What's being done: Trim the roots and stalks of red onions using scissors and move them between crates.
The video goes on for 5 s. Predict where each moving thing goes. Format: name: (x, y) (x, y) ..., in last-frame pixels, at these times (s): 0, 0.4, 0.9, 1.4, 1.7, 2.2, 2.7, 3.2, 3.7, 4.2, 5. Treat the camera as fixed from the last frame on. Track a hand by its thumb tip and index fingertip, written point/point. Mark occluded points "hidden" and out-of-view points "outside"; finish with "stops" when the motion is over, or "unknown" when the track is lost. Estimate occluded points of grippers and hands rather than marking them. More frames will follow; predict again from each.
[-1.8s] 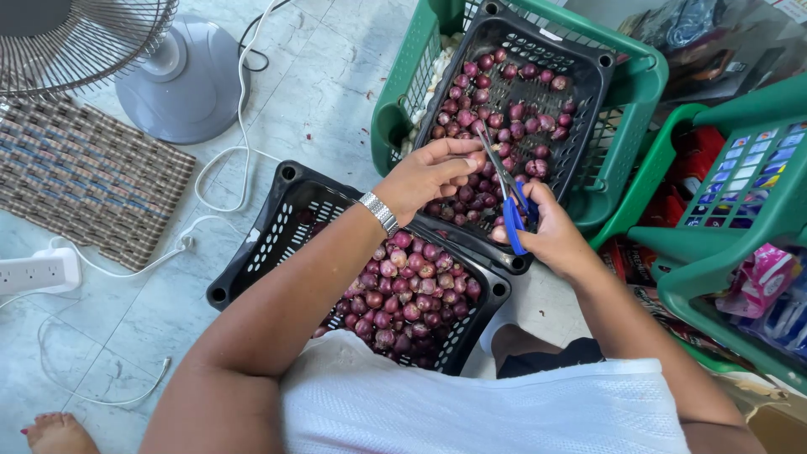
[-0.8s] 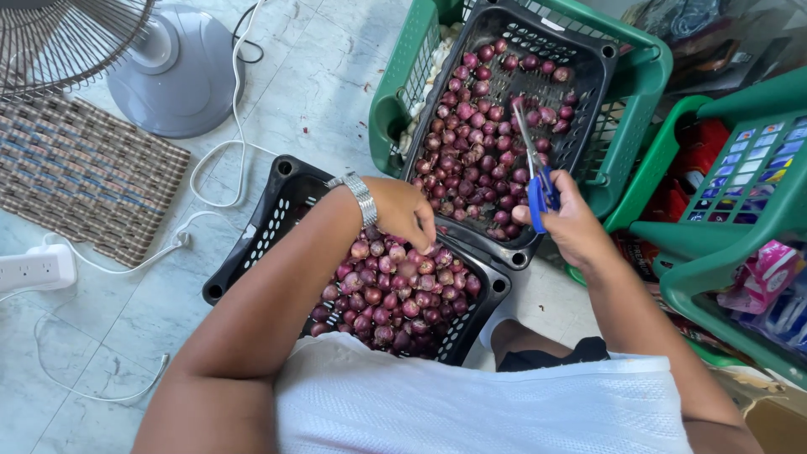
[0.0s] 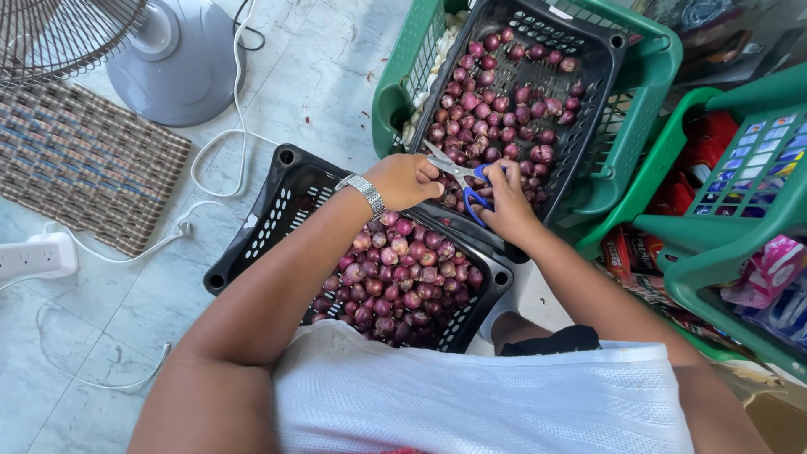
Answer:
blue-handled scissors: (462, 175) (461, 178) (509, 151) (520, 146) (529, 141) (521, 144) (514, 147) (512, 146) (502, 156) (502, 154) (496, 186)
small red onion: hidden hidden (484, 198) (483, 195) (485, 187) (481, 184) (477, 185) (475, 186) (473, 192) (465, 176) (461, 153)
left hand: (439, 192)/(430, 176) (442, 199)/(436, 182) (466, 201)/(471, 181) (488, 209)/(487, 177) (486, 194)/(486, 170) (480, 192)/(479, 173) (475, 194)/(483, 177) (471, 196)/(483, 173) (473, 198)/(492, 156) (468, 172)/(468, 167) (462, 155)/(461, 142)
right hand: (475, 208)/(481, 172) (477, 212)/(481, 179) (495, 193)/(503, 172) (496, 188)/(501, 169) (503, 185)/(510, 164) (497, 190)/(511, 165) (491, 189)/(503, 171) (495, 188)/(503, 171) (489, 196)/(494, 180) (487, 197)/(503, 177) (493, 223)/(498, 194)

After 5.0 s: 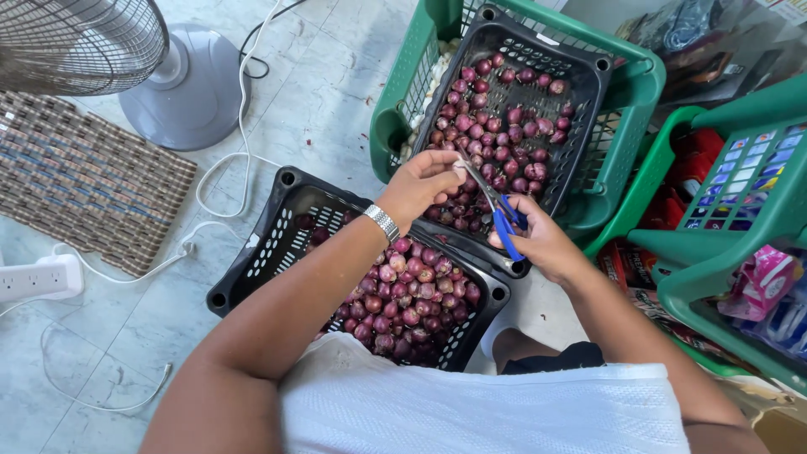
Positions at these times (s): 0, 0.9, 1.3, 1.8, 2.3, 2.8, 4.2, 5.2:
blue-handled scissors: (494, 203) (537, 174) (485, 154) (463, 195) (493, 198) stops
small red onion: hidden hidden hidden hidden (451, 177) (449, 161) (467, 182) (456, 193)
left hand: (460, 174)/(460, 161) (429, 262)/(431, 243) (442, 197)/(445, 150) (449, 214)/(447, 198) (454, 199)/(460, 171) (450, 167)/(452, 157) (468, 180)/(475, 185) (464, 189)/(462, 195)
right hand: (492, 239)/(497, 211) (522, 219)/(543, 185) (465, 199)/(484, 144) (464, 227)/(466, 189) (486, 222)/(499, 200) (483, 229)/(486, 201) (485, 225)/(491, 214) (484, 219)/(493, 221)

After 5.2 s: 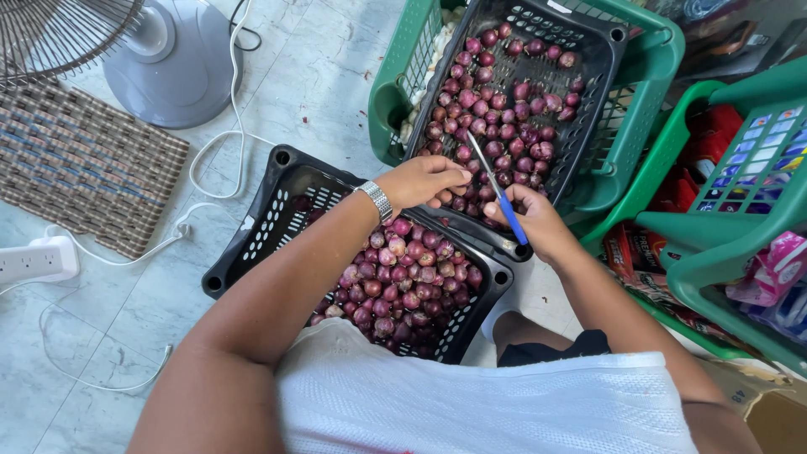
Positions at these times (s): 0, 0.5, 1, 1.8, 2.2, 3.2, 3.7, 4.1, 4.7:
blue-handled scissors: (498, 189) (488, 148) (469, 160) (514, 147) (500, 154) (513, 145) (506, 165) (487, 168) (476, 166)
left hand: (467, 176)/(465, 182) (445, 199)/(446, 181) (445, 202)/(444, 185) (466, 197)/(467, 182) (464, 195)/(463, 176) (474, 183)/(471, 179) (460, 201)/(459, 195) (455, 208)/(482, 179) (458, 195)/(472, 175)
right hand: (488, 207)/(496, 210) (476, 181)/(496, 135) (482, 185)/(488, 151) (478, 190)/(498, 161) (474, 189)/(496, 162) (486, 180)/(506, 154) (494, 192)/(514, 188) (489, 202)/(500, 193) (483, 205)/(482, 183)

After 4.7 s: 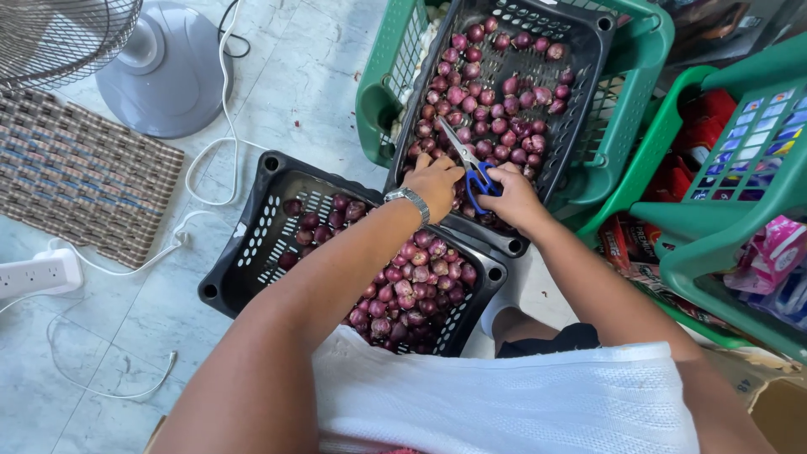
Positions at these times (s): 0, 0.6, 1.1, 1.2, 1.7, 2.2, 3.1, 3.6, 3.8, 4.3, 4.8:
blue-handled scissors: (468, 163) (469, 162) (501, 166) (494, 174) (477, 185) (478, 187) (517, 159) (451, 174) (457, 188) (463, 198) (466, 196)
small red onion: hidden hidden (437, 137) (429, 131) (447, 160) (452, 164) hidden hidden hidden hidden hidden
left hand: (451, 193)/(464, 172) (463, 193)/(456, 173) (429, 147)/(438, 123) (423, 138)/(428, 117) (448, 160)/(447, 156) (453, 166)/(451, 161) (419, 246)/(421, 232) (444, 215)/(445, 202) stops
right hand: (477, 202)/(475, 180) (477, 193)/(476, 179) (484, 203)/(493, 174) (481, 214)/(496, 180) (467, 225)/(477, 198) (467, 225)/(477, 198) (500, 205)/(524, 163) (484, 191)/(474, 167) (490, 197)/(478, 176) (498, 215)/(484, 191) (493, 210)/(487, 189)

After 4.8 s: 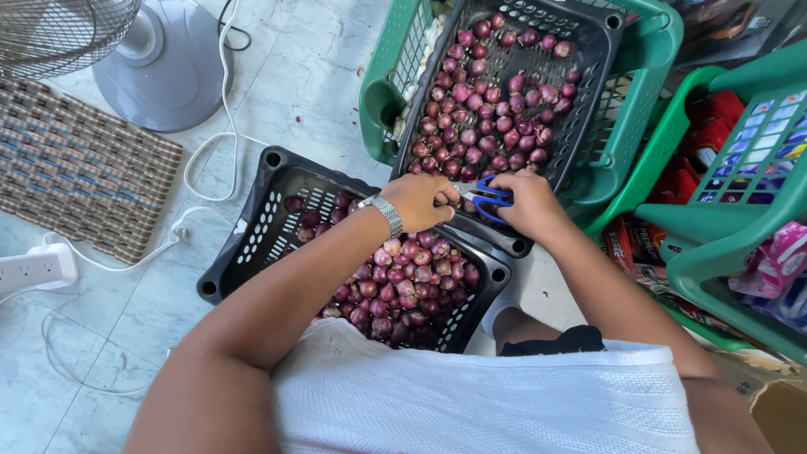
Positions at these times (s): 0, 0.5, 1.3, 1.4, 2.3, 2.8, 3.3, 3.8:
blue-handled scissors: (470, 193) (468, 171) (496, 162) (494, 161) (489, 182) (487, 184) (488, 183) (543, 152)
small red onion: hidden hidden (482, 183) (482, 186) (439, 127) (456, 153) (457, 153) hidden
left hand: (451, 215)/(452, 200) (474, 199)/(473, 190) (478, 182)/(482, 179) (480, 187)/(484, 183) (426, 122)/(439, 119) (445, 149)/(456, 139) (447, 150)/(460, 140) (447, 217)/(455, 203)
right hand: (497, 208)/(491, 186) (483, 196)/(483, 176) (498, 190)/(504, 164) (496, 191)/(504, 163) (487, 215)/(491, 195) (481, 215)/(481, 195) (482, 209)/(485, 208) (511, 200)/(542, 157)

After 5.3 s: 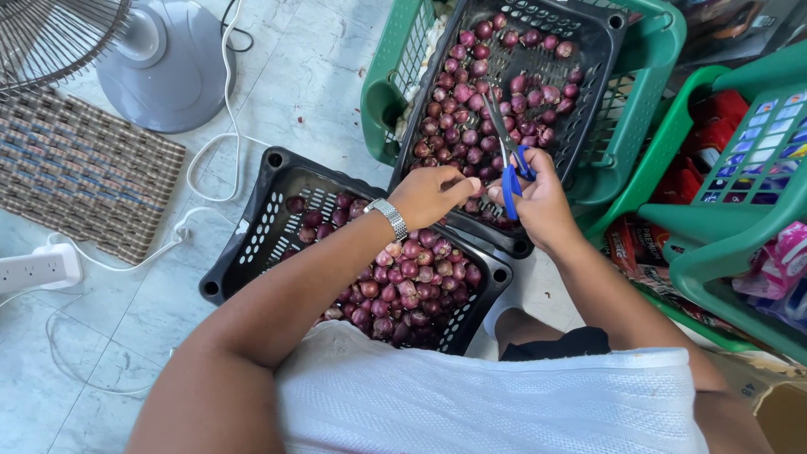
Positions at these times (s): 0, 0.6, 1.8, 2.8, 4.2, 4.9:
blue-handled scissors: (508, 155) (524, 145) (489, 176) (483, 185) (517, 116) (491, 132)
small red onion: (477, 189) (469, 179) (453, 149) (450, 155) hidden hidden
left hand: (477, 188)/(464, 194) (467, 177)/(466, 175) (454, 155)/(452, 147) (453, 169)/(444, 150) (438, 178)/(439, 159) (455, 191)/(456, 164)
right hand: (492, 191)/(511, 164) (505, 187)/(515, 159) (477, 211)/(491, 188) (472, 215)/(485, 202) (508, 148)/(528, 130) (478, 169)/(488, 155)

